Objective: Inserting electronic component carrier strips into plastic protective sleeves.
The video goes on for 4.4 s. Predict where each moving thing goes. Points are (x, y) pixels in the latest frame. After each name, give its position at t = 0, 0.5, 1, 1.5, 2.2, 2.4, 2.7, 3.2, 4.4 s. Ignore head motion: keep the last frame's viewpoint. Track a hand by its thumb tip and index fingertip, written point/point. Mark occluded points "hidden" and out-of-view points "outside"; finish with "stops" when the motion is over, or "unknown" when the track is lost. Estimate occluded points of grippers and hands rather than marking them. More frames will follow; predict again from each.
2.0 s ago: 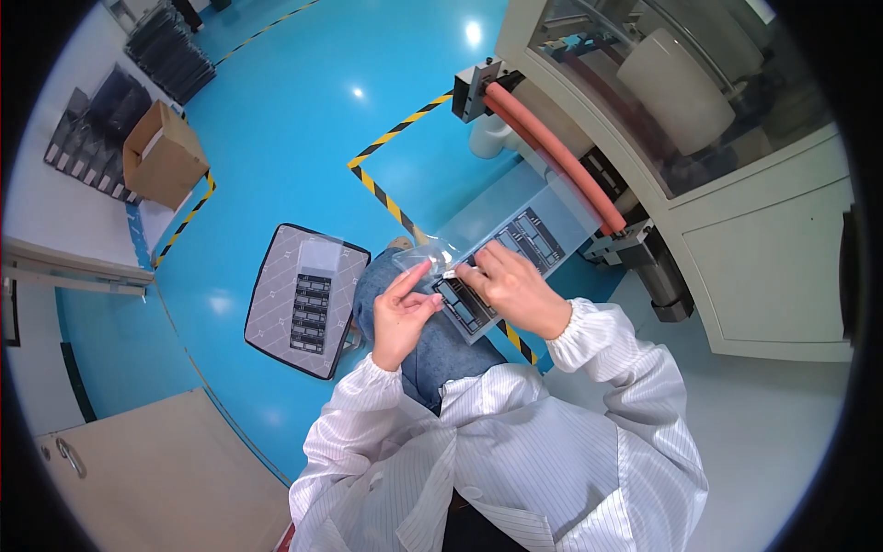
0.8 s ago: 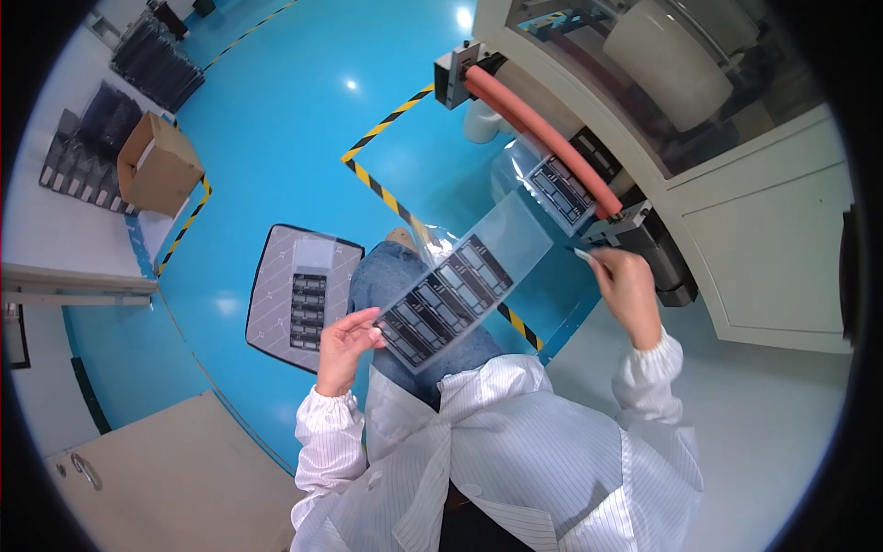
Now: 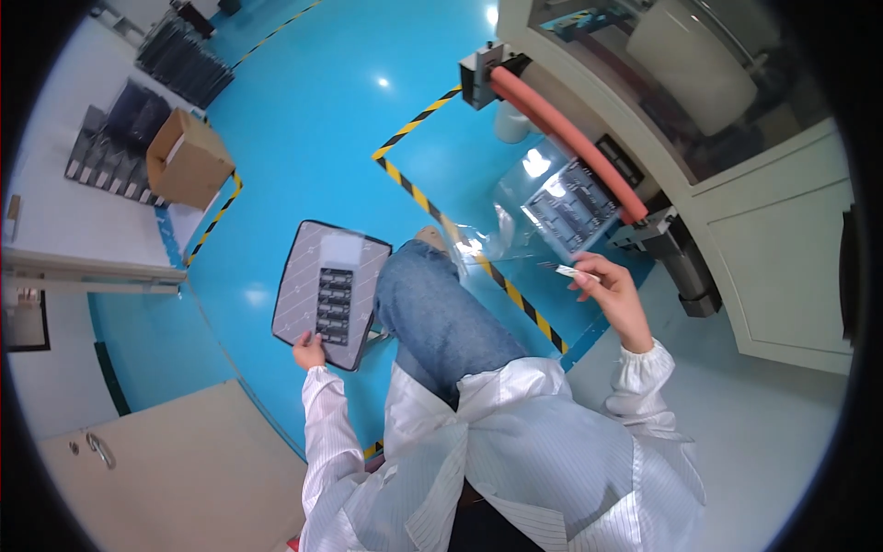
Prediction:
small white craft knife: (570, 272) (568, 277) (514, 232) (486, 251) (464, 265) (454, 271) (443, 277) (432, 291) (436, 280)
clear sheet with black printed panels: (573, 207) (573, 207) (543, 231) (548, 225) (535, 243) (519, 250) (504, 272) (465, 295) (419, 337)
left hand: (316, 335)/(307, 330) (514, 246)/(509, 215) (508, 252)/(487, 208) (485, 268)/(468, 222) (464, 287)/(440, 241) (458, 292)/(433, 246) (448, 298)/(426, 252) (434, 311)/(408, 262) (395, 343)/(362, 290)
right hand: (580, 275)/(573, 272) (580, 281)/(572, 275) (544, 235)/(532, 224) (509, 260)/(493, 241) (489, 278)/(470, 259) (482, 285)/(462, 267) (469, 291)/(449, 273) stops

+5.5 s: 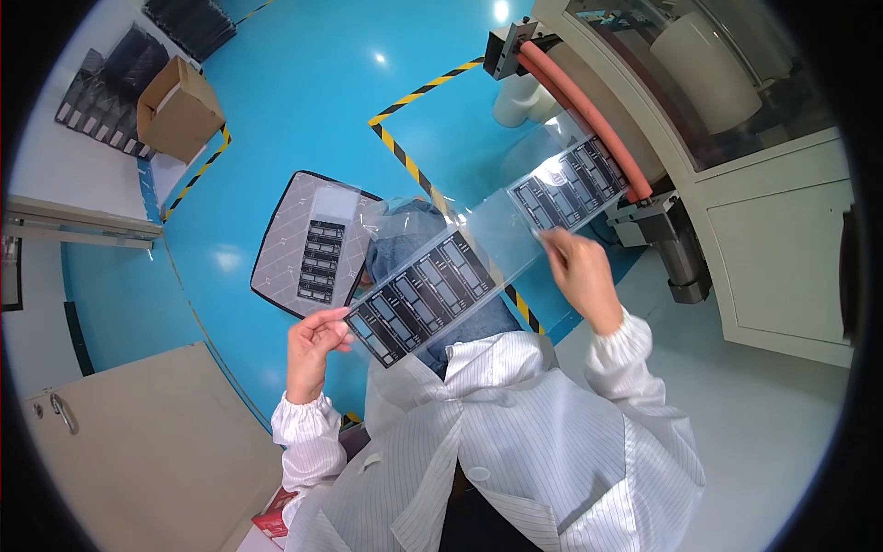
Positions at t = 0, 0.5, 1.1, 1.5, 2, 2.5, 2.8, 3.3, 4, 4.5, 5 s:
small white craft knife: (538, 235) (562, 264) (561, 271) (550, 285) (491, 218) (525, 189) (577, 158) (600, 244) (587, 239) (586, 234) (510, 195)
clear sheet with black printed panels: (436, 287) (317, 242) (330, 241) (330, 241) (330, 241) (330, 241) (330, 241) (330, 241) hidden hidden hidden
clear sheet with black printed panels: (568, 186) (568, 186) (568, 186) (552, 210) (523, 221) (505, 233) (507, 239) (482, 255) (337, 244) stops
clear sheet with black printed panels: hidden hidden hidden hidden hidden (611, 156) (611, 156) (611, 156) (611, 156) (593, 179) (577, 188)
left hand: (342, 328)/(346, 309) (285, 294)/(275, 290) (457, 210)/(462, 159) (456, 223)/(451, 188) (463, 249)/(461, 203) (440, 265)/(431, 213) (426, 271)/(420, 227) (389, 288)/(391, 263) (324, 255)/(308, 242) (529, 205)/(505, 165) (512, 219)/(493, 175)
right hand: (554, 246)/(551, 238) (570, 268)/(564, 264) (576, 274)/(563, 280) (558, 284)/(549, 286) (519, 226)/(510, 212) (559, 200)/(540, 183) (592, 173)/(586, 159) (611, 250)/(613, 245) (596, 242)/(588, 241) (592, 237)/(586, 235) (540, 202)/(526, 187)

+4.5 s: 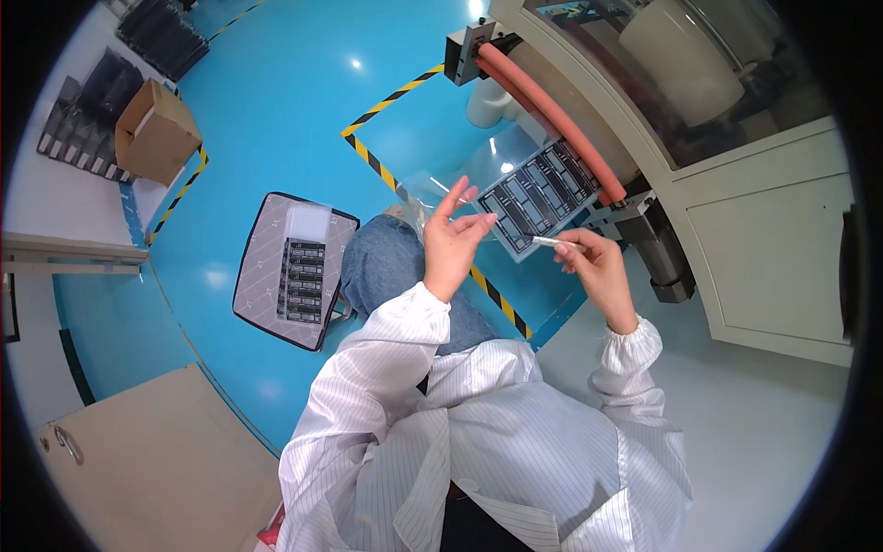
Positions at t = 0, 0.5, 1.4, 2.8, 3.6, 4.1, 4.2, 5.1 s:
small white craft knife: (550, 243) (465, 211) (476, 194) (543, 173) (561, 251) (534, 268) (539, 287) (530, 264)
clear sheet with black printed panels: (538, 197) (521, 210) (483, 241) (463, 261) (433, 291) (410, 307) (363, 292) (302, 267)
left hand: (489, 218)/(462, 177) (471, 233)/(449, 190) (437, 262)/(412, 216) (375, 300)/(377, 275) (351, 344)/(350, 321) (328, 357)/(324, 335) (303, 350)/(295, 328) (437, 231)/(430, 201)
right hand: (557, 245)/(551, 243) (498, 216)/(481, 201) (505, 201)/(486, 187) (553, 184)/(552, 175) (571, 264)/(572, 254) (552, 283)/(552, 280) (557, 291)/(554, 286) (537, 268)/(525, 264)

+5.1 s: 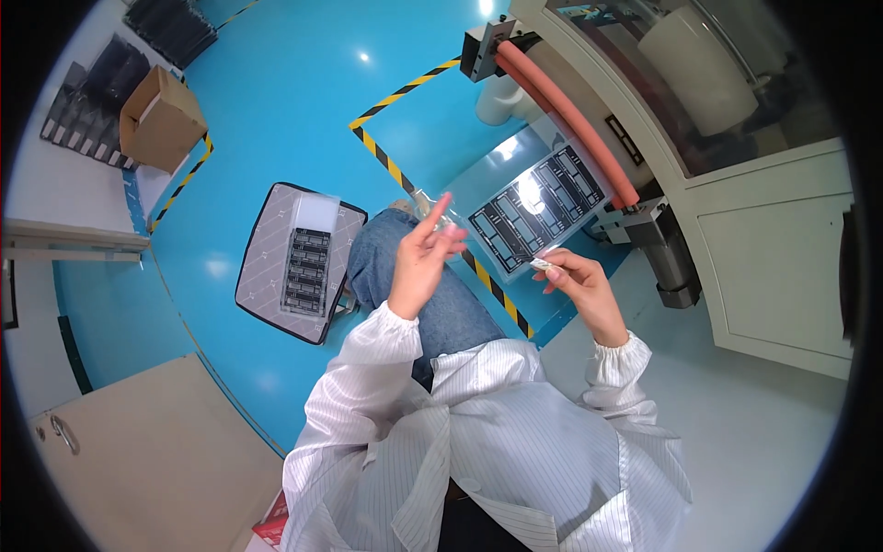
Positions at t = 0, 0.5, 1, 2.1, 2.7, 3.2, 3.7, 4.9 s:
small white craft knife: (544, 265) (479, 228) (466, 219) (562, 173) (569, 218) (589, 266) (535, 269) (531, 271)
clear sheet with black printed panels: (538, 207) (525, 221) (509, 234) (476, 257) (462, 266) (445, 283) (421, 305) (309, 255)
left hand: (451, 228)/(444, 197) (461, 244)/(449, 202) (441, 260)/(424, 216) (394, 292)/(380, 253) (379, 306)/(375, 281) (359, 324)/(353, 296) (334, 347)/(333, 325) (329, 264)/(313, 241)
right hand: (550, 269)/(538, 264) (512, 233)/(492, 217) (500, 229)/(479, 211) (575, 186)/(574, 170) (586, 232)/(581, 219) (598, 278)/(590, 267) (551, 281)/(546, 267) (536, 274)/(525, 273)

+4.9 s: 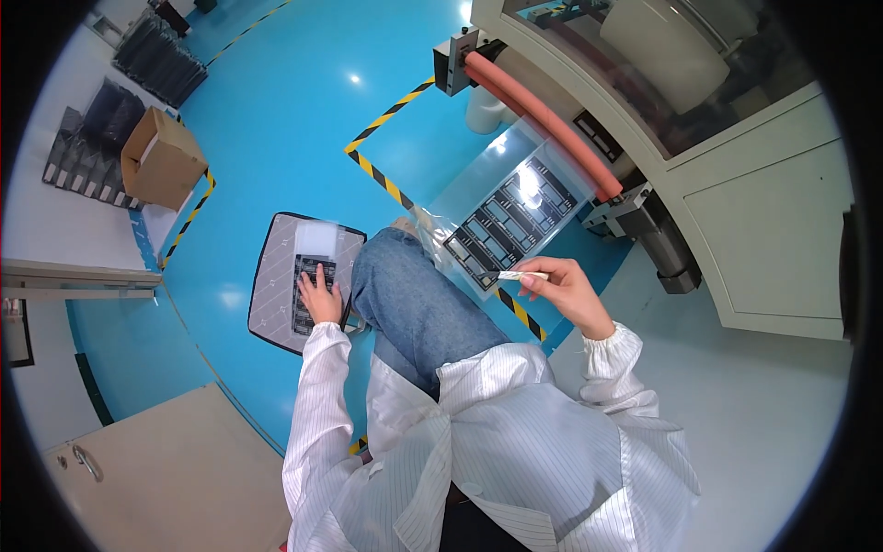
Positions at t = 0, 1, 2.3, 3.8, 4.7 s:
small white craft knife: (519, 276) (424, 262) (532, 202) (520, 232) (439, 243)
clear sheet with black printed panels: (510, 224) (485, 247) (448, 282) (309, 284) (309, 284)
clear sheet with black printed panels: hidden hidden (555, 177) (526, 206) (503, 225)
left hand: (335, 285)/(318, 265) (425, 282)/(412, 245) (379, 325)/(372, 293) (473, 232)/(451, 191) (444, 263)/(420, 213)
right hand: (523, 279)/(514, 278) (458, 263)/(438, 252) (551, 215)/(549, 208) (536, 237)/(529, 225) (477, 237)/(457, 229)

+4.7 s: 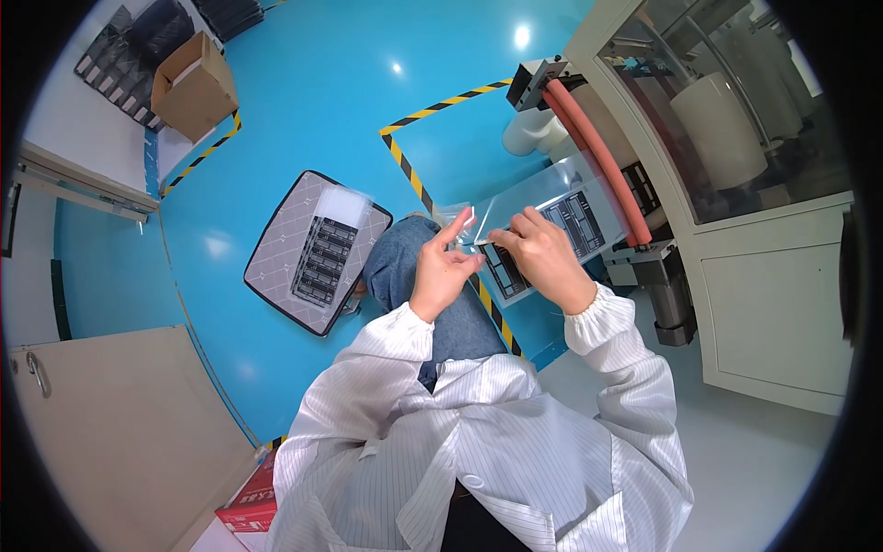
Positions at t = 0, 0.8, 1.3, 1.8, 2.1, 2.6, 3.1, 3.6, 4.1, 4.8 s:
small white craft knife: (483, 241) (583, 190) (598, 204) (577, 212) (588, 273) (579, 288) (562, 278) (559, 275) (542, 250) (507, 234)
clear sheet with black printed panels: (549, 240) (525, 255) (510, 265) (493, 273) (472, 285) (319, 247) stops
clear sheet with black printed panels: hidden hidden (592, 221) (592, 221) (592, 221) (592, 221) (592, 221) (592, 221) (559, 241) (535, 254)
left hand: (479, 262)/(467, 209) (446, 278)/(441, 236) (423, 287)/(419, 252) (401, 297)/(398, 264) (379, 309)/(377, 276) (294, 296)/(281, 282) (353, 264)/(336, 231) (405, 224)/(393, 195) (499, 252)/(497, 211) (473, 270)/(469, 225)
right hand: (519, 245)/(503, 233) (606, 206)/(595, 190) (607, 213)/(609, 206) (587, 223)/(589, 215) (600, 278)/(601, 271) (590, 291)/(587, 295) (569, 280)/(564, 281) (568, 279)/(559, 282) (555, 261)/(550, 249) (540, 243)/(525, 229)

